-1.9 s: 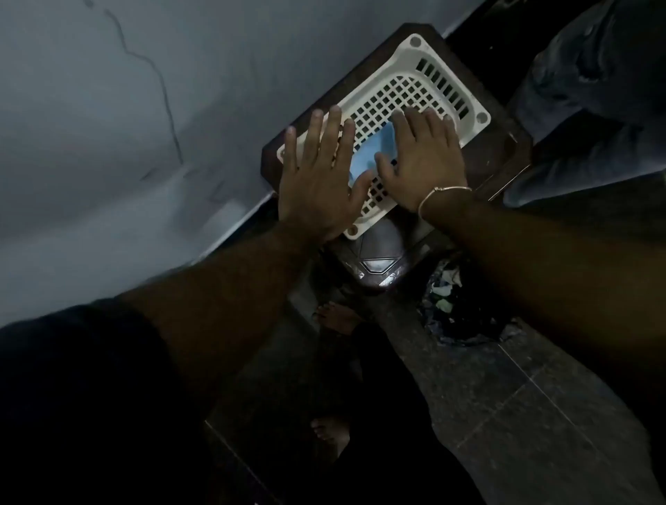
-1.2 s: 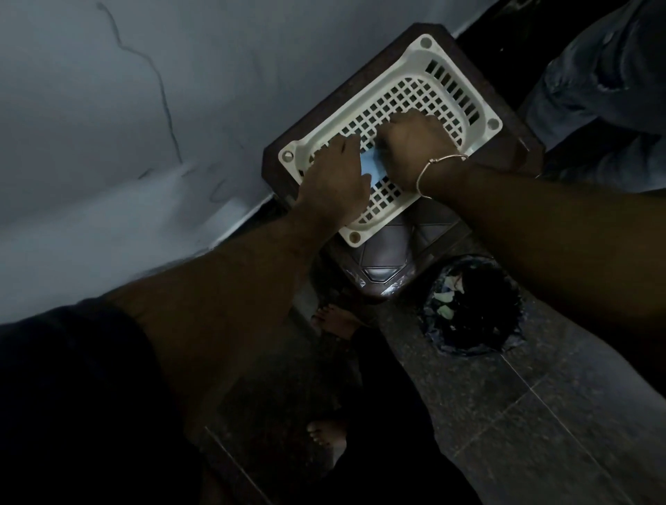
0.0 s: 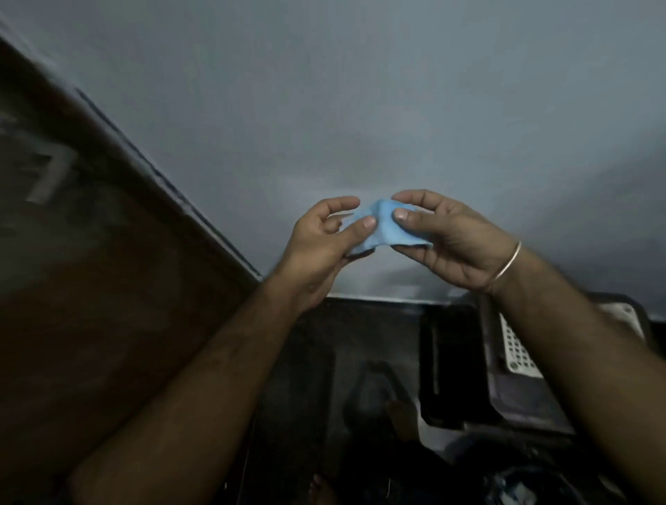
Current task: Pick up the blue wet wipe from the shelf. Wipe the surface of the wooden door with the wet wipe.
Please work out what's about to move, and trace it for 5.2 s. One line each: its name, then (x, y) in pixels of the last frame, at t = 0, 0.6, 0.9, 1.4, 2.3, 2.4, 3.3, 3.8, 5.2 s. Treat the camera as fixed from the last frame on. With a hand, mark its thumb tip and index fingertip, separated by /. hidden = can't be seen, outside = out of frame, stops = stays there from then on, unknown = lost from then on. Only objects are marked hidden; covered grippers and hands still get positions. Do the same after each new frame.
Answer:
blue wet wipe: (384, 224) (87, 219) outside outside outside outside outside outside outside
left hand: (371, 222)/(359, 205) (71, 225)/(72, 207) outside outside outside outside outside outside outside
right hand: (401, 214)/(397, 198) (71, 214)/(80, 178) outside outside outside outside outside outside outside

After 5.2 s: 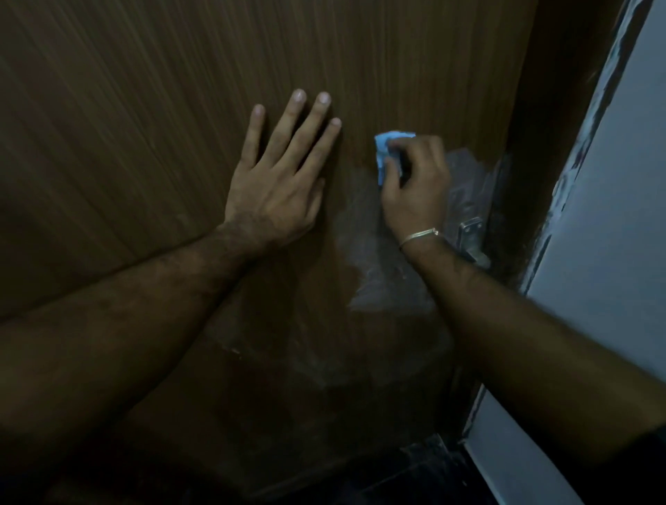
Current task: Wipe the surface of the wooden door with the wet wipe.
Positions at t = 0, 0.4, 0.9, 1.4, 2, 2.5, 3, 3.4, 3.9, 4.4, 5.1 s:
blue wet wipe: (390, 150) (397, 155) (372, 192) (438, 151) (461, 155) (474, 163) (367, 173) (359, 177) (396, 143) (406, 168) (488, 175)
left hand: (319, 174)/(328, 112) (332, 181)/(337, 117) (341, 191)/(347, 135) (340, 191)/(348, 141) (343, 201)/(345, 152) (343, 201)/(348, 152) (314, 191)/(321, 147) (318, 193)/(320, 149) (320, 194)/(326, 148) (353, 182)/(366, 136) (402, 178)/(416, 132)
right hand: (395, 159)/(393, 148) (404, 162)/(404, 152) (375, 198)/(374, 184) (433, 166)/(434, 156) (458, 170)/(458, 156) (486, 165)/(492, 150) (375, 189)/(365, 179) (371, 190)/(359, 182) (402, 161)/(395, 149) (412, 191)/(408, 172) (476, 187)/(490, 166)

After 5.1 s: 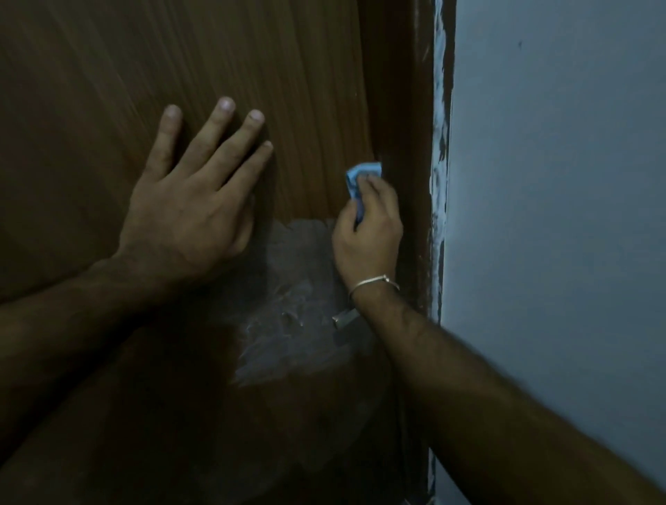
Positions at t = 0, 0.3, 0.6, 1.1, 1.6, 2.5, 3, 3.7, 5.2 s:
blue wet wipe: (361, 183) (364, 197) (362, 185) (230, 258) (250, 330) (245, 354) (268, 340) (252, 319) (220, 275)
left hand: (251, 193)/(255, 135) (251, 194)/(256, 136) (247, 194)/(255, 139) (196, 271)/(199, 232) (243, 322)/(232, 304) (238, 331)/(226, 311) (242, 325)/(216, 304) (238, 302)/(237, 290) (147, 309)/(134, 244)
right hand: (351, 198)/(361, 173) (358, 207)/(370, 185) (361, 194)/(366, 173) (247, 252)/(239, 240) (268, 310)/(263, 304) (251, 358)/(246, 321) (271, 314)/(280, 314) (257, 297)/(256, 291) (237, 285)/(226, 276)

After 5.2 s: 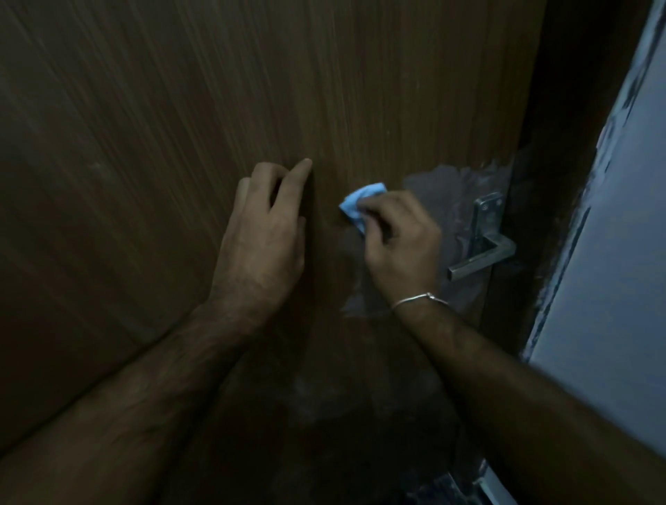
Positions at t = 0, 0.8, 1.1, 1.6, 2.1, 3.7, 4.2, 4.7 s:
blue wet wipe: (360, 203) (410, 158) (427, 168) (441, 181) (443, 192) hidden (338, 230) (362, 256)
left hand: (299, 222)/(298, 161) (351, 220)/(355, 163) (367, 211)/(369, 157) (367, 194)/(390, 128) (396, 166)/(423, 102) unknown
right hand: (373, 215)/(365, 205) (413, 167)/(418, 148) (432, 178)/(435, 161) (448, 190)/(448, 176) (452, 208)/(448, 193) unknown

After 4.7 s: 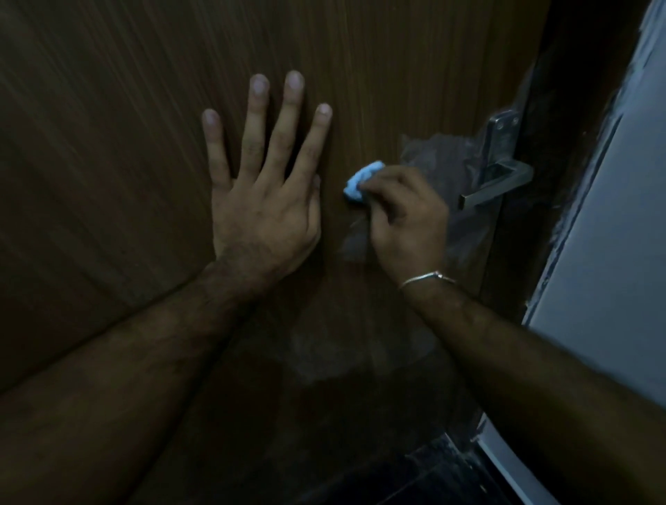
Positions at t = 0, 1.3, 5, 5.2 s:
blue wet wipe: (362, 180) (411, 132) (462, 240) (420, 250)
left hand: (311, 170)/(312, 100) (319, 186)/(333, 115) (354, 247)/(352, 194) (358, 251)/(360, 199)
right hand: (378, 197)/(367, 186) (429, 146)/(420, 136) (461, 242)/(467, 233) (425, 252)/(428, 243)

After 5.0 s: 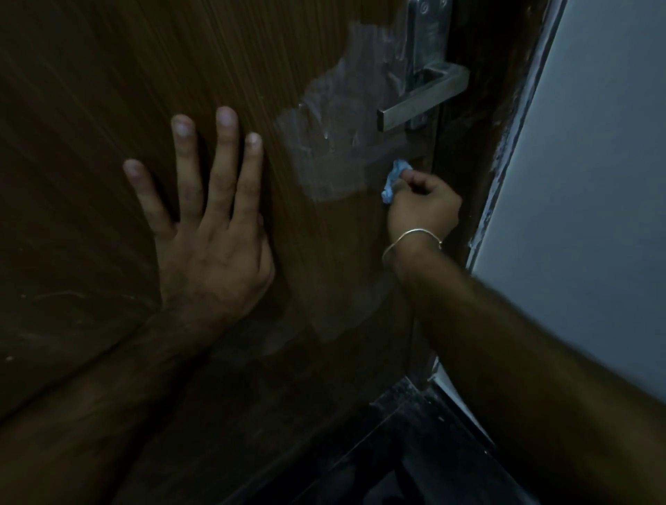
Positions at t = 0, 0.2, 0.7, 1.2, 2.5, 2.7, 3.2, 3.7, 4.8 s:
blue wet wipe: (395, 180) (346, 197) (298, 179) (286, 141) (315, 74) (309, 87) (305, 92) (311, 146) (324, 132)
left hand: (251, 201)/(225, 121) (257, 205)/(241, 128) (249, 213)/(238, 131) (248, 217)/(234, 132) (301, 25)/(310, 29) (324, 58)/(311, 47) (255, 70)/(279, 49) (307, 116)/(313, 127) (256, 154)/(258, 26)
right hand: (394, 183)/(400, 171) (352, 199)/(355, 187) (304, 185)/(299, 172) (299, 145)/(292, 131) (326, 65)/(299, 62) (326, 79)/(305, 80) (330, 37)/(320, 59) (294, 141)/(343, 105) (324, 141)/(330, 114)

